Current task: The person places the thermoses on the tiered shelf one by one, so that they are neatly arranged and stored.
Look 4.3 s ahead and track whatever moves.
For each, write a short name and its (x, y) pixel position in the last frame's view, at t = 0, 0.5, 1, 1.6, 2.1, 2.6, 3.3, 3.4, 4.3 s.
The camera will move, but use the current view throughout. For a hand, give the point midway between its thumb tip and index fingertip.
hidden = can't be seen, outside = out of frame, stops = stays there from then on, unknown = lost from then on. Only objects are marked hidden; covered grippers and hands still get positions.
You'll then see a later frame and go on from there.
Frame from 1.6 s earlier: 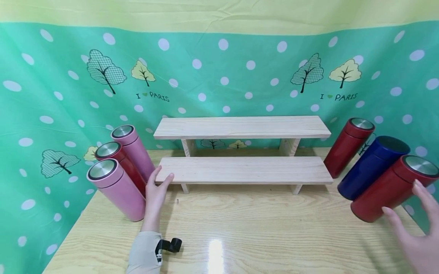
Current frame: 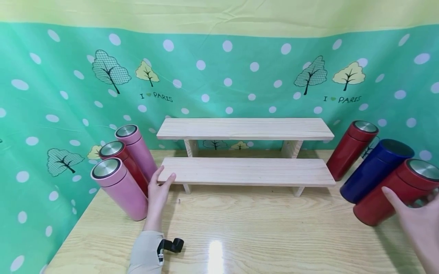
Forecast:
red thermos with steel lid: (397, 192) (397, 192) (396, 189) (382, 180) (358, 161) (339, 147) (325, 128) (323, 125) (315, 102)
right hand: (409, 184) (411, 185) (414, 182) (402, 168) (370, 148) (352, 131) (336, 109) (334, 106) (329, 79)

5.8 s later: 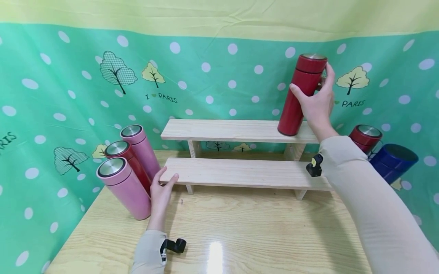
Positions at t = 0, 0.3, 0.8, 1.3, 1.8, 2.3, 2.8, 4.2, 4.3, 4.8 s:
right hand: (308, 70) (306, 72) (306, 75) (319, 88) (339, 122) (348, 151) (366, 175) (402, 185) (402, 183) (394, 174)

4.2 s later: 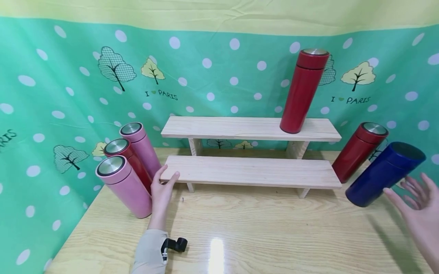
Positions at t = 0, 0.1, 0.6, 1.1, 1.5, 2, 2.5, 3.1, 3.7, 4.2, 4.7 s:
dark blue thermos: (385, 174) (385, 174) (385, 174) (379, 173) (380, 172) (383, 173) (386, 168) (385, 163) (375, 155) (373, 152) (358, 154)
right hand: (408, 184) (409, 183) (400, 173) (392, 170) (392, 170) (397, 171) (403, 167) (406, 160) (395, 147) (382, 143) (368, 140)

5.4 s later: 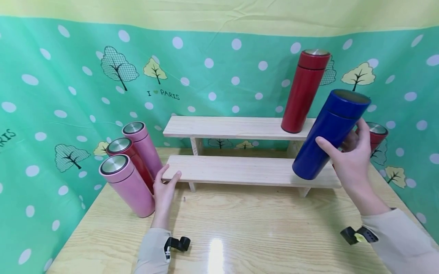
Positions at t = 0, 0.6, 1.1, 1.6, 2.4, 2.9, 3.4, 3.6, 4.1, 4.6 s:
dark blue thermos: (331, 134) (308, 121) (298, 107) (283, 100) (269, 93) (262, 89) (259, 90) (257, 91) (253, 90) (253, 90)
right hand: (336, 124) (313, 108) (302, 94) (287, 85) (273, 79) (265, 73) (261, 74) (260, 74) (254, 76) (255, 78)

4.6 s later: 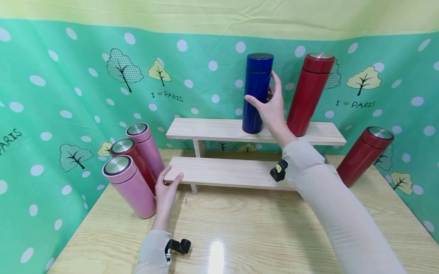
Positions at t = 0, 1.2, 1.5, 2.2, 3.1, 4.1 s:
right hand: (258, 80) (289, 107) (301, 116) (328, 138) (357, 157) (379, 163)

